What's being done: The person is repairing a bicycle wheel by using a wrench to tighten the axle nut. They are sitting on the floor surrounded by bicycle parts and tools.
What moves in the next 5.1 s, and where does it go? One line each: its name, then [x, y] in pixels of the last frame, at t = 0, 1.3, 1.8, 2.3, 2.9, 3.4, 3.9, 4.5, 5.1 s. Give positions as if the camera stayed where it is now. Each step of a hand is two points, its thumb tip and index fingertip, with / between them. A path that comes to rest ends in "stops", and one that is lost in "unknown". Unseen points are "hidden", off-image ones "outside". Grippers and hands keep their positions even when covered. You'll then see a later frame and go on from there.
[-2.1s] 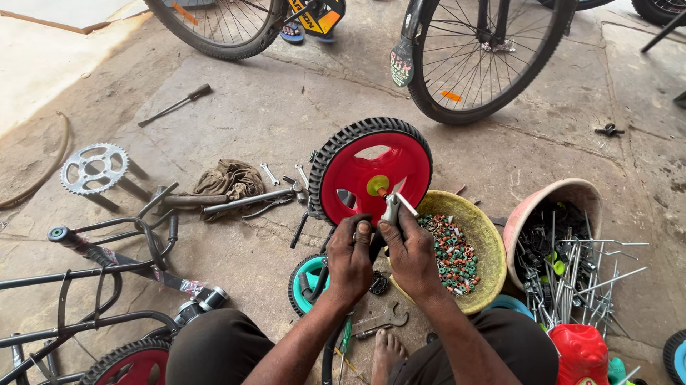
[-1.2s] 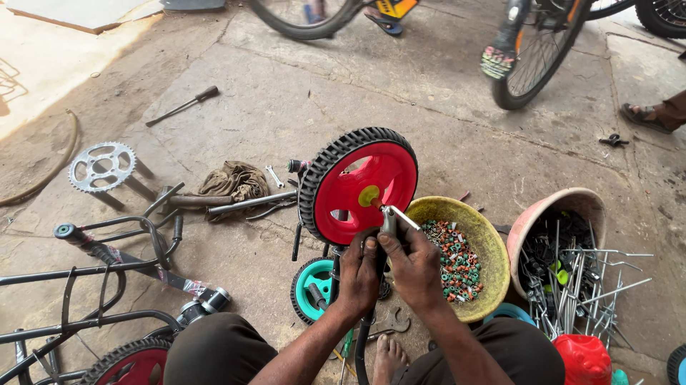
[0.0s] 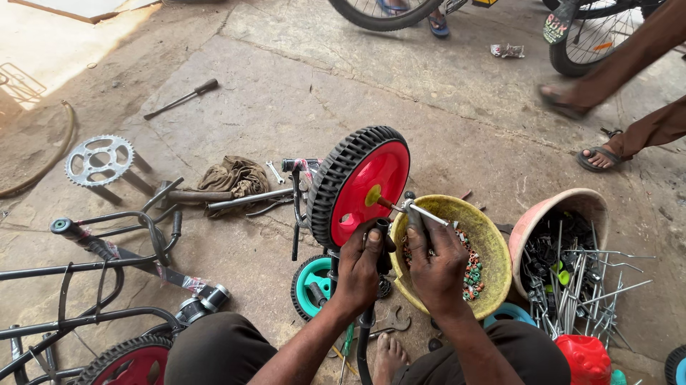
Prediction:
black tricycle frame with red front wheel: [359, 192] [380, 191] [375, 194] [370, 193] [360, 193] [361, 194] [362, 193] [377, 202] [393, 193]
small metal nail: hidden hidden hidden hidden [387, 240] [405, 241] [405, 236] hidden hidden
left hand: [375, 232]/[388, 226] [408, 236]/[405, 209] [410, 238]/[402, 208] [409, 240]/[404, 212] [398, 226]/[394, 212] [396, 233]/[397, 208] [403, 225]/[398, 209] [395, 252]/[396, 236] [416, 255]/[415, 239]
right hand: [414, 228]/[419, 213] [422, 221]/[442, 222] [420, 232]/[433, 217] [420, 240]/[420, 217] [401, 237]/[407, 218] [401, 234]/[409, 219] [402, 226]/[408, 215] [414, 227]/[410, 231] [430, 204]/[426, 195]

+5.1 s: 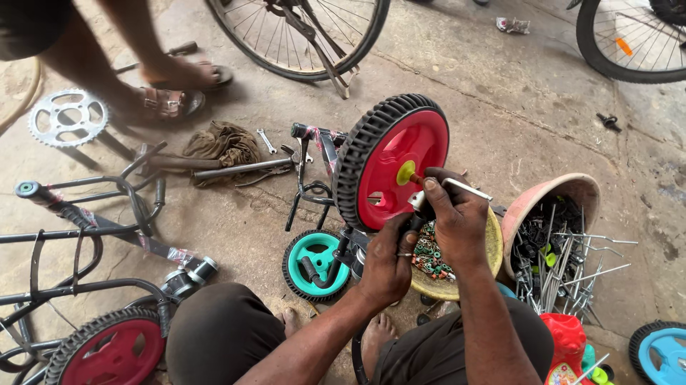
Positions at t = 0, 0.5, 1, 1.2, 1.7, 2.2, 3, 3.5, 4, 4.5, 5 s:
black tricycle frame with red front wheel: [391, 169] [402, 169] [411, 171] [412, 171] [414, 182] [423, 186] [443, 194] [379, 155] [344, 145] [347, 147] [402, 177]
small metal nail: hidden [418, 253] [425, 256] [426, 257] [427, 260] [440, 267] [456, 279] hidden hidden hidden hidden
left hand: [411, 233]/[410, 217] [426, 233]/[424, 215] [435, 237]/[434, 219] [434, 237]/[431, 219] [435, 242]/[434, 228] [464, 255]/[443, 234] [471, 258]/[456, 250] [409, 211]/[396, 205] [366, 196]/[365, 195] [365, 210]/[364, 204] [427, 243]/[420, 233]
right hand: [430, 182]/[425, 173] [443, 193]/[442, 178] [450, 200]/[450, 184] [456, 196]/[454, 181] [444, 220]/[444, 202] [458, 224]/[461, 209] [476, 240]/[484, 221] [403, 236]/[400, 224] [315, 280]/[341, 263] [335, 268]/[351, 259] [415, 212]/[409, 199]

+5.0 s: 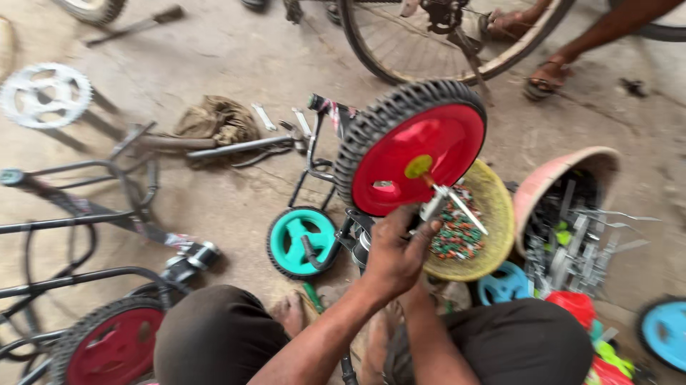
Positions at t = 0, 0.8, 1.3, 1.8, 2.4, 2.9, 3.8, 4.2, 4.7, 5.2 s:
black tricycle frame with red front wheel: [409, 155] [490, 202] [502, 210] [506, 213] [505, 208] [486, 200] [410, 161] [359, 142] [286, 112] [207, 140]
small metal nail: hidden [497, 289] [509, 312] hidden hidden hidden hidden hidden hidden hidden
left hand: [436, 225]/[429, 214] [511, 274]/[500, 255] [521, 299]/[505, 281] [530, 298]/[511, 273] [534, 283]/[510, 268] [513, 271]/[493, 266] [421, 211]/[423, 224] [360, 184]/[370, 189] [274, 155]/[287, 156] [172, 205]/[205, 192]
right hand: [424, 193]/[417, 178] [524, 256]/[514, 238] [546, 272]/[533, 256] [555, 274]/[538, 256] [555, 268]/[529, 250] [527, 268]/[507, 247] [454, 188]/[450, 173] [384, 207]/[379, 191] [298, 187]/[302, 168] [230, 227]/[227, 209]

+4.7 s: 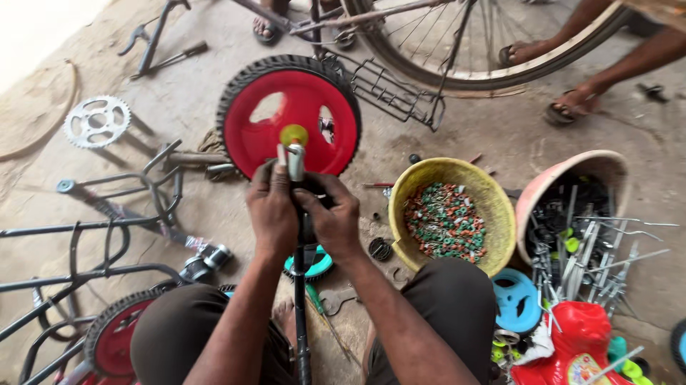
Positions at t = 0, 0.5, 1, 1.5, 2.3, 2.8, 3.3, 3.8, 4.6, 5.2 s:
black tricycle frame with red front wheel: [289, 126] [221, 152] [208, 150] [207, 155] [213, 171] [212, 169] [206, 166] [195, 167] [208, 177] [220, 166]
left hand: [279, 164]/[292, 166] [188, 206]/[218, 197] [172, 205]/[201, 195] [174, 215]/[189, 209] [182, 241]/[206, 233] [189, 241]/[202, 228] [186, 236]/[190, 228] [174, 240]/[178, 233] [167, 242]/[186, 234] [186, 224]/[214, 223]
right hand: [300, 193]/[305, 176] [238, 227]/[237, 213] [224, 218]/[220, 214] [223, 231]/[221, 222] [208, 249]/[230, 235] [241, 238]/[231, 230] [227, 231]/[214, 224] [215, 231]/[203, 227] [224, 236]/[217, 223] [278, 207]/[272, 199]

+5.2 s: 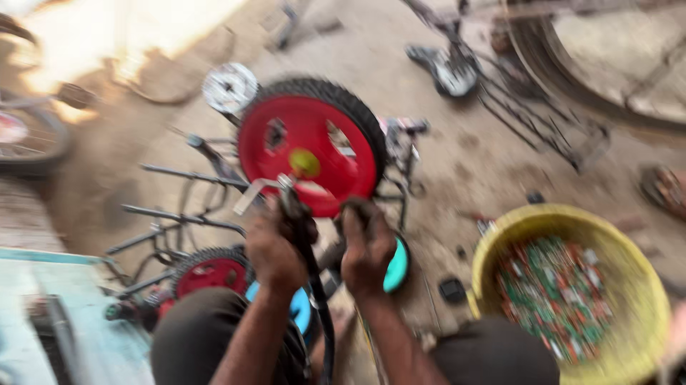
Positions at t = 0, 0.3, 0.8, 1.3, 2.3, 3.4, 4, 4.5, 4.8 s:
black tricycle frame with red front wheel: [311, 153] [313, 145] [324, 148] [331, 157] [323, 173] [335, 170] [334, 172] [346, 178] [337, 184]
thin metal spoke rod: [429, 290] [429, 290] [423, 283] [448, 248] [323, 240] [320, 246] [327, 248] [333, 249] [326, 247]
left hand: [267, 199]/[290, 206] [286, 192]/[302, 194] [298, 197]/[316, 196] [313, 203]/[327, 204] [292, 223]/[306, 224] [308, 221]/[322, 217] [319, 224]/[330, 221] [332, 236]/[345, 226] [300, 244]/[323, 234]
right hand: [351, 209]/[348, 198] [444, 235]/[443, 240] [431, 284]/[437, 281] [457, 229]/[453, 214] [367, 260]/[357, 239] [373, 282]/[365, 249] [347, 268]/[348, 226] [395, 273]/[380, 240] [393, 271]/[368, 244]

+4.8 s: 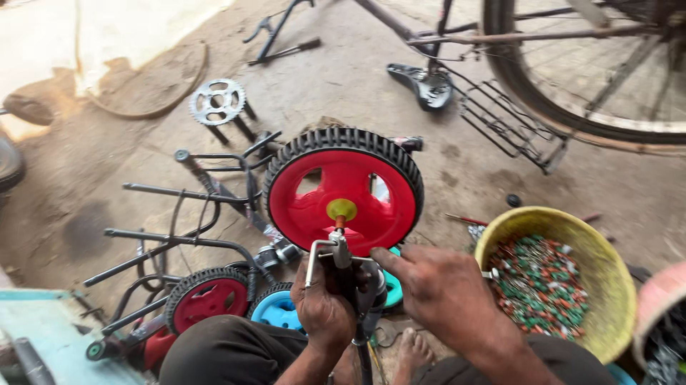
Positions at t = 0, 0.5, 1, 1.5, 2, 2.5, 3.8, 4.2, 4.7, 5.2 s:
black tricycle frame with red front wheel: [343, 197] [332, 203] [311, 220] [308, 227] [296, 208] [280, 196] [326, 303] [345, 328] [359, 327] [343, 314]
thin metal spoke rod: [364, 260] [348, 274] [327, 311] [321, 319] [305, 311] [307, 304] hidden hidden hidden hidden
left hand: [309, 259]/[331, 247] [309, 259]/[324, 255] [280, 287]/[300, 285] [276, 308]/[290, 293] [260, 282]/[284, 278] [244, 265]/[269, 255] [300, 365]/[310, 356] [327, 369]/[335, 362] [335, 368]/[343, 362] [336, 364]/[342, 361]
right hand: [406, 277]/[378, 254] [376, 308]/[367, 262] [333, 325]/[332, 307] [343, 337]/[338, 313] [316, 324]/[313, 313] [323, 329]/[313, 319] [332, 370]/[322, 349] [323, 376]/[311, 350] [321, 384]/[308, 354] outside/[300, 352]

